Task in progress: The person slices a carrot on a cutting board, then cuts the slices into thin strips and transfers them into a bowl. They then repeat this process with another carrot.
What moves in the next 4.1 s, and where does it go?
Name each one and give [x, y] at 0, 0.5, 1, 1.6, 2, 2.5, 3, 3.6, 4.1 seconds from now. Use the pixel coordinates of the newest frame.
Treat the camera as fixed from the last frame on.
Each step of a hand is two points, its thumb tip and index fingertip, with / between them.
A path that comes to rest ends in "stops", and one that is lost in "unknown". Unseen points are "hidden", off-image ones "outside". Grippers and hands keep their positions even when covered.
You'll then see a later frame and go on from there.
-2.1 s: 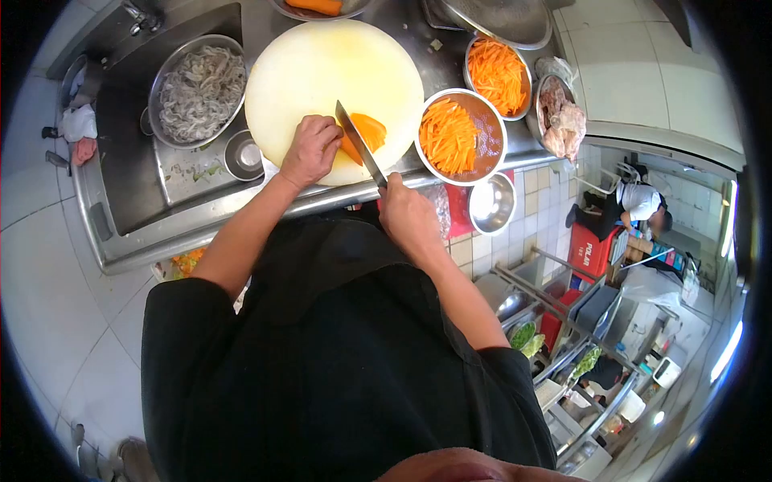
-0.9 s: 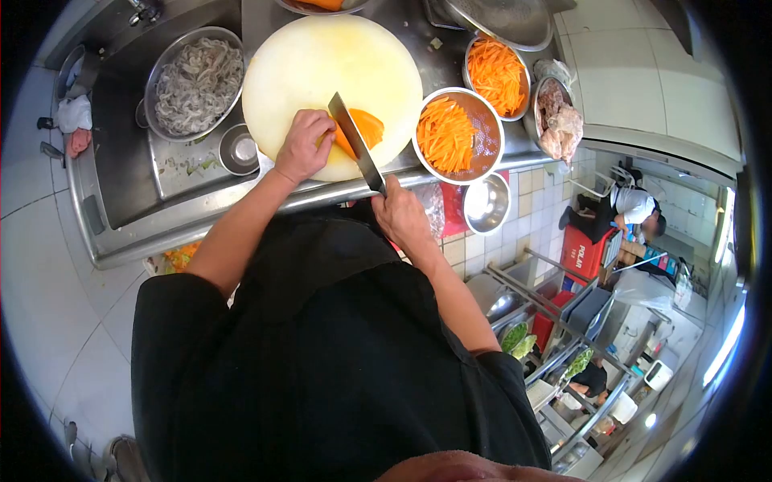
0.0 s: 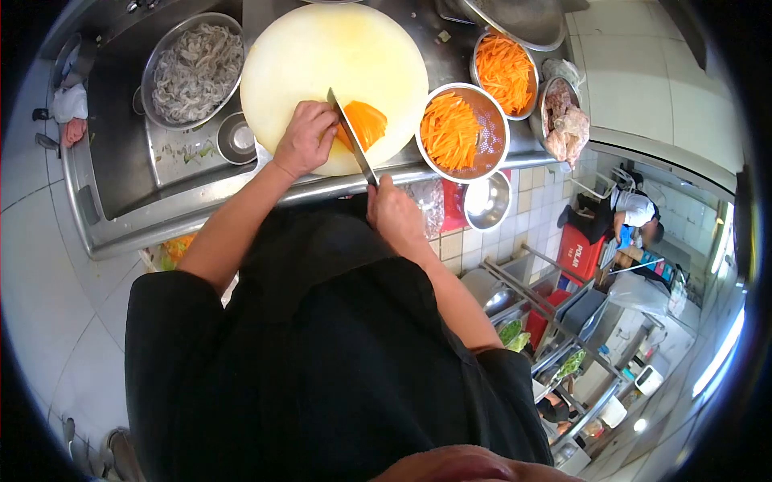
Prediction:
right hand: [370, 190]/[383, 191] [381, 190]/[379, 194] [397, 199]/[393, 209] [378, 172]/[375, 179] [392, 195]/[388, 200] [379, 182]/[376, 187] [387, 186]/[383, 193] [376, 189]/[374, 194] [388, 193]/[386, 198]

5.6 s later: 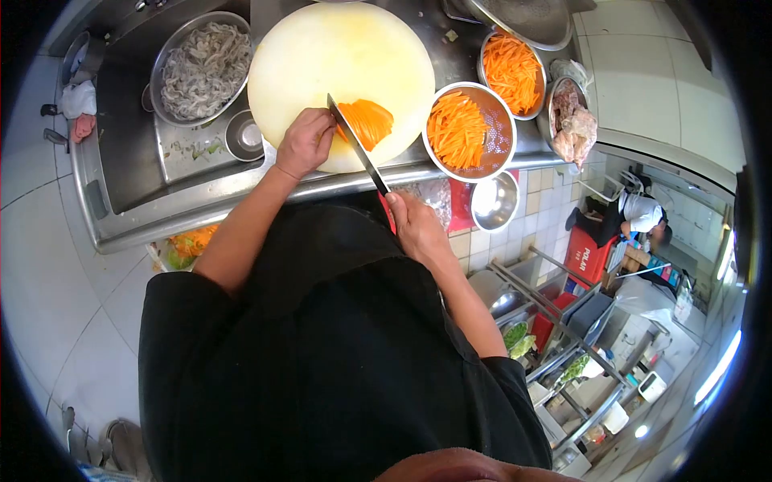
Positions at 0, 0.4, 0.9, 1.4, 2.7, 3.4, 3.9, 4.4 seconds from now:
cleaver with wooden handle: [356, 142] [355, 143] [380, 119] [388, 66] stops
left hand: [332, 128]/[333, 124] [330, 128]/[334, 123] [335, 125]/[335, 118] [381, 154]/[376, 101] [339, 160]/[329, 113] [372, 149]/[370, 105] stops
right hand: [393, 194]/[391, 200] [386, 194]/[386, 199] [415, 175]/[409, 185] [414, 120]/[417, 96] [382, 147]/[387, 116] [381, 148]/[386, 126] [380, 144]/[379, 132] [488, 184]/[485, 169]

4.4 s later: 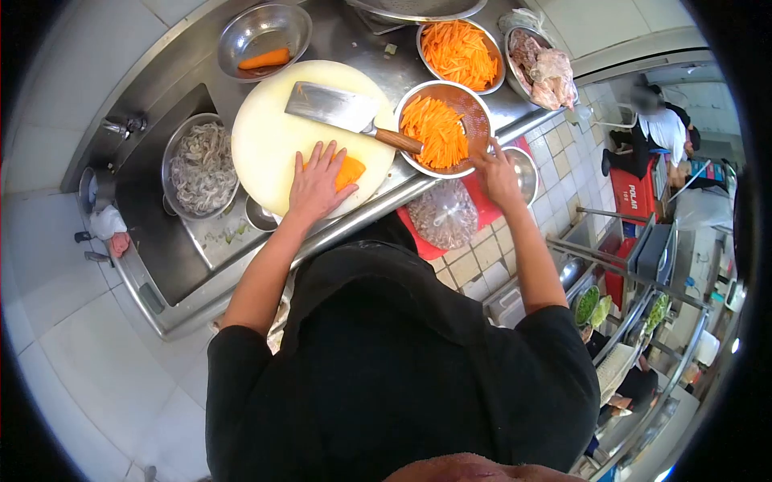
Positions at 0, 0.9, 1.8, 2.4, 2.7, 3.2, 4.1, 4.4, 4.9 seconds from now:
cleaver with wooden handle: [338, 110] [337, 109] [375, 162] [374, 172] [369, 173] [361, 165] [358, 167] stops
carrot piece: [347, 172] [342, 172] [326, 178] [326, 172] [324, 172] [326, 172] [329, 171] [334, 171] [336, 170]
left hand: [355, 186]/[341, 150] [350, 183]/[336, 145] [314, 208]/[309, 186] [349, 183]/[351, 172] [350, 184]/[351, 170] [350, 184]/[350, 171] [350, 184]/[347, 172] [341, 192]/[338, 178] [341, 189]/[342, 173]
right hand: [481, 170]/[472, 157] [387, 150]/[382, 134] [411, 216]/[414, 207] [410, 208]/[412, 209] [402, 205]/[405, 208] [395, 198]/[398, 201] [390, 202]/[396, 209] [387, 198]/[394, 209] [388, 205]/[392, 213]

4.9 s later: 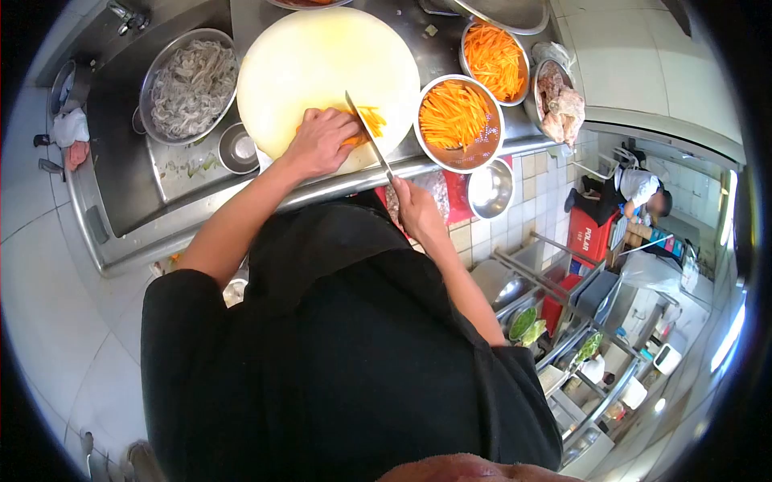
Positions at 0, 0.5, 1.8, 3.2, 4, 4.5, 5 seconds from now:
cleaver with wooden handle: [368, 134] [364, 128] [361, 139] [353, 132] [352, 138] stops
left hand: [351, 148]/[356, 132] [350, 148]/[354, 134] [339, 147]/[347, 132] [331, 148]/[333, 136] [331, 147]/[335, 134] [331, 148]/[332, 136] [328, 141]/[328, 115]
right hand: [397, 179]/[393, 187] [393, 172]/[389, 180] [393, 186]/[391, 190] [382, 173]/[381, 187] [384, 179]/[382, 190] [375, 177]/[375, 187] [379, 169]/[381, 205]

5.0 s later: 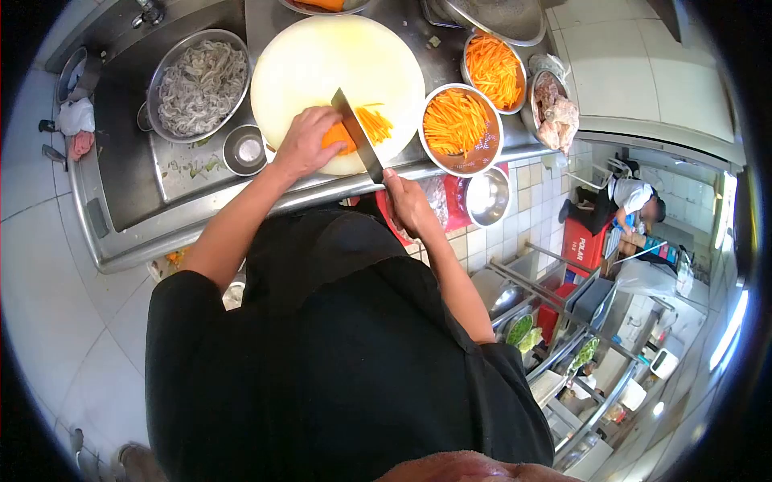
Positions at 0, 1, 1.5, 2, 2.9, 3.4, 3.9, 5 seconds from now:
cleaver with wooden handle: [358, 136] [357, 142] [356, 145] [347, 134] [348, 144] [344, 136] [343, 141] [336, 145]
left hand: [339, 141]/[339, 116] [326, 150]/[333, 139] [327, 150]/[338, 136] [328, 151]/[337, 137] [326, 150]/[333, 138] [322, 152]/[328, 144] [323, 149]/[329, 141] [313, 155]/[313, 145]
right hand: [388, 168]/[388, 204] [387, 182]/[382, 202] [388, 185]/[384, 201] [378, 175]/[377, 188] [382, 185]/[379, 198] [378, 174]/[378, 191] [377, 179]/[375, 195] [368, 181]/[370, 199]

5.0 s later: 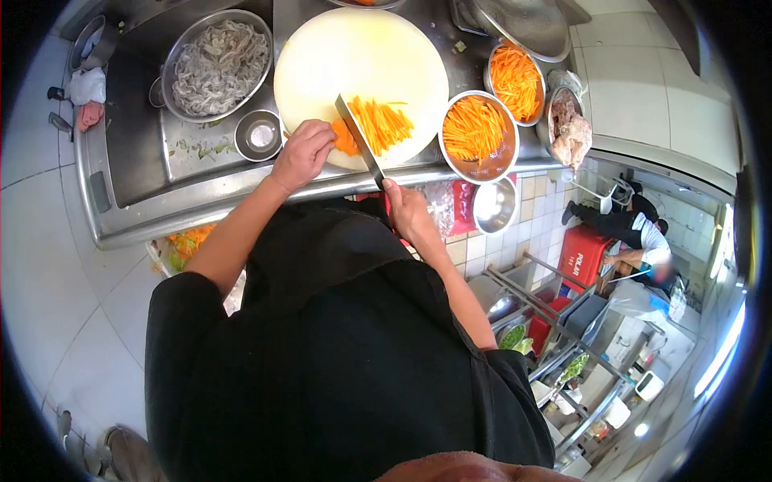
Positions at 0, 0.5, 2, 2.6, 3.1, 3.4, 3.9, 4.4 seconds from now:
right hand: [388, 179]/[385, 197] [392, 188]/[390, 198] [377, 191]/[380, 205] [376, 187]/[377, 204] [381, 194]/[383, 212] [378, 189]/[381, 211] [387, 194]/[390, 222] [388, 196]/[387, 226]

